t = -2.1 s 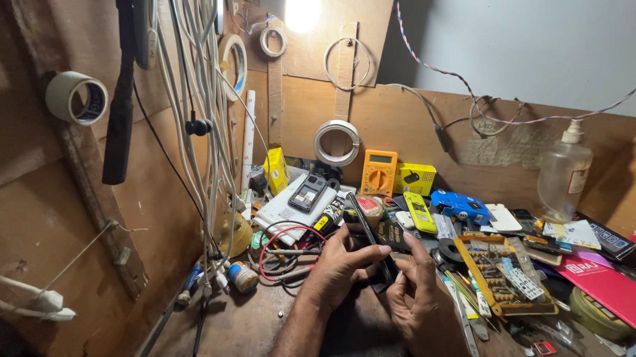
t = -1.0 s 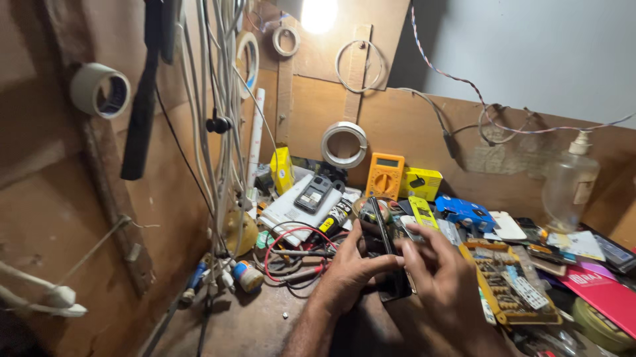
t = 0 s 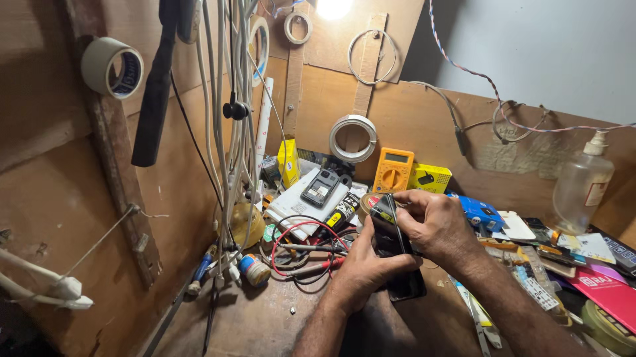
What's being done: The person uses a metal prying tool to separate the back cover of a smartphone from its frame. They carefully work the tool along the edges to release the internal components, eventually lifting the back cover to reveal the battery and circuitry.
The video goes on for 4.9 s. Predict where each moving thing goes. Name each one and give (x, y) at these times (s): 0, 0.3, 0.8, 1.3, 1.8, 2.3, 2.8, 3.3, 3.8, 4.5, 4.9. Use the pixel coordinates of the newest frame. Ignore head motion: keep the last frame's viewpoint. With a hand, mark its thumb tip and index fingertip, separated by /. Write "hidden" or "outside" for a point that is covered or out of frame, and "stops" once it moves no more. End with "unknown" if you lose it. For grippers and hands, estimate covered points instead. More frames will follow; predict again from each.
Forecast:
left hand: (416, 261)/(399, 219) (416, 262)/(397, 216) (416, 263)/(399, 217) (416, 264)/(400, 224) (414, 263)/(401, 225) (388, 230)/(396, 229) (380, 227)/(391, 225) (386, 229)/(397, 224) (384, 231)/(395, 225) (396, 244)/(396, 238) (389, 237)/(388, 229)
right hand: (399, 211)/(399, 196) (396, 209)/(395, 194) (397, 204)/(395, 195) (398, 202)/(392, 192) (393, 200)/(391, 191) (425, 272)/(424, 253) (421, 283)/(422, 262) (417, 281)/(430, 247) (424, 281)/(443, 243) (469, 300)/(484, 290) (465, 300)/(486, 304)

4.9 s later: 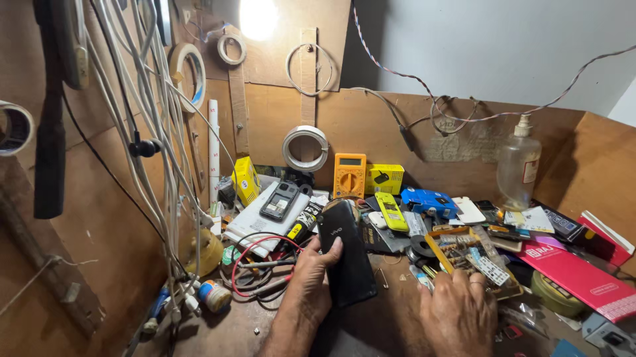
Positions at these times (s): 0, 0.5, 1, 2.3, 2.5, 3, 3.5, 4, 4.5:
black smartphone: (346, 254) (335, 249) (330, 249) (333, 250) (333, 249) (325, 254) stops
flat metal prying tool: hidden (425, 284) (411, 271) (399, 298) (399, 298) (403, 294) (417, 251) (484, 235) (437, 250)
metal tweezers: hidden hidden hidden (411, 291) (425, 285) (425, 304) (425, 331) stops
left hand: (342, 241)/(341, 233) (327, 237)/(326, 219) (320, 231)/(326, 218) (322, 232)/(327, 220) (322, 232)/(327, 220) (315, 223)/(328, 220) stops
right hand: (422, 290)/(442, 290) (422, 291)/(440, 280) (417, 278)/(418, 260) (403, 292)/(413, 255) (408, 291)/(414, 247) (396, 302)/(398, 282) (410, 254)/(414, 245) (459, 229)/(461, 227) (481, 246)/(477, 244)

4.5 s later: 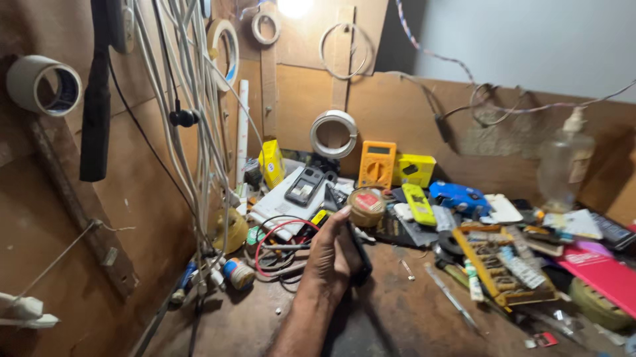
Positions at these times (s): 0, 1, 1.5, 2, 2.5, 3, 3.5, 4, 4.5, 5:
flat metal prying tool: (477, 245) (387, 264) (385, 264) (380, 265) (378, 264) (377, 262) (374, 264) (379, 270) (390, 270) (398, 260)
left hand: (344, 211)/(353, 205) (345, 209)/(352, 216) (347, 210)/(357, 208) (345, 207)/(358, 217) (337, 204)/(351, 221) (343, 208)/(355, 221) (349, 208)/(354, 226) (350, 207)/(345, 240) (352, 211)/(359, 217) (366, 218)/(361, 212)
right hand: (526, 246)/(520, 243) (391, 274)/(392, 263) (388, 275)/(391, 261) (383, 276)/(384, 265) (383, 276)/(386, 262) (380, 276)/(382, 263) (380, 280)/(378, 266) (383, 287)/(386, 271) (395, 282)/(397, 273) (402, 262)/(400, 259)

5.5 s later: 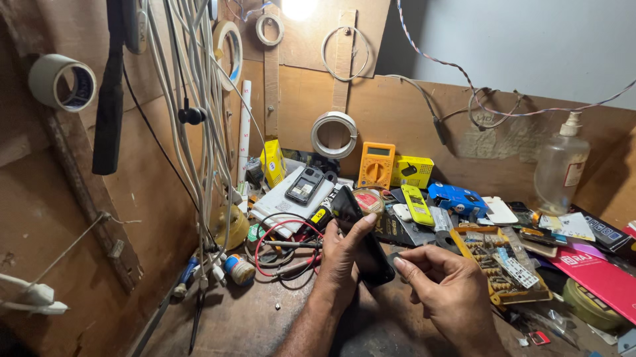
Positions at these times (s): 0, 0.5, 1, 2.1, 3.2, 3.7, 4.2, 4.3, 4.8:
black smartphone: (364, 239) (366, 239) (366, 240) (365, 239) (369, 240) (367, 239) (372, 244) (374, 243) (380, 251)
flat metal prying tool: (396, 261) (414, 289) (403, 285) (387, 263) (406, 287) (401, 294) stops
small metal safety pin: (403, 264) (403, 264) (403, 264) (403, 264) (403, 264) (403, 264) (407, 247) (407, 244) (411, 227)
left hand: (369, 218)/(365, 207) (371, 219)/(371, 213) (353, 215)/(363, 216) (357, 216)/(363, 220) (375, 228)/(367, 227) (376, 229)/(366, 227) (388, 238)/(379, 232) (390, 239)/(384, 233) (399, 247)/(396, 242)
right hand: (397, 263)/(396, 263) (398, 264)/(394, 266) (389, 261)/(390, 269) (388, 268)/(393, 266) (401, 262)/(403, 255) (424, 260)/(430, 259) (404, 262)/(411, 262) (406, 261)/(409, 257) (415, 233)/(414, 225)

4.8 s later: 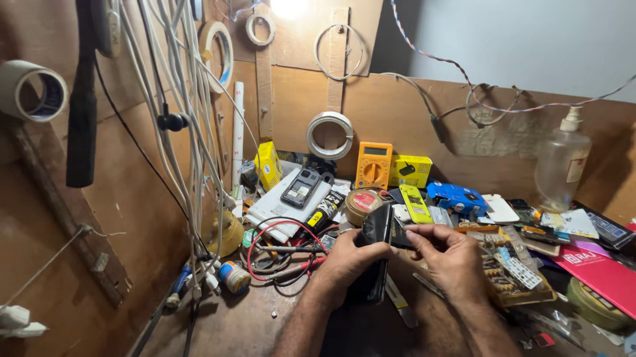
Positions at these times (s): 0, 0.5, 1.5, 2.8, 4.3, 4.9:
small metal safety pin: (403, 229) (402, 230) (397, 211) (397, 210) (393, 242) (393, 228)
left hand: (392, 250)/(389, 244) (387, 250)/(390, 245) (390, 253)/(388, 249) (391, 257)/(387, 249) (374, 241)/(376, 246) (376, 242)/(380, 242)
right hand: (408, 235)/(407, 226) (410, 230)/(414, 225) (409, 209)/(409, 204) (401, 213)/(403, 209) (402, 244)/(402, 243) (405, 232)/(403, 221)

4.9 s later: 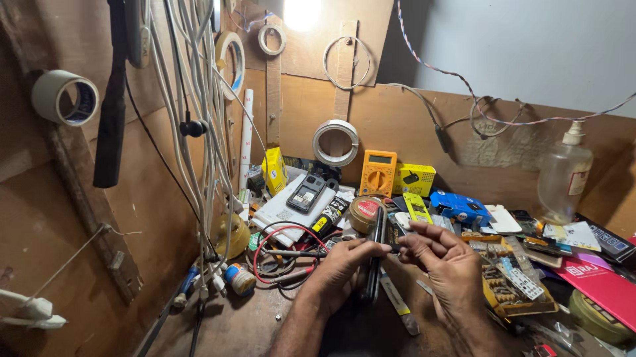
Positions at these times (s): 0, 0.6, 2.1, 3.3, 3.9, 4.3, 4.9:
black smartphone: (375, 257) (378, 259) (367, 254) (367, 252) (364, 250) (366, 251) (361, 248)
flat metal prying tool: (396, 301) (396, 301) (396, 301) (384, 242) (378, 248) stops
left hand: (382, 249)/(387, 249) (393, 256)/(396, 253) (380, 240)/(378, 240) (357, 227)/(360, 227) stops
right hand: (411, 240)/(409, 229) (405, 236)/(403, 236) (418, 266)/(428, 262) (390, 244)/(389, 236) (387, 248)/(380, 246) (380, 252)/(380, 240) (373, 261)/(372, 248)

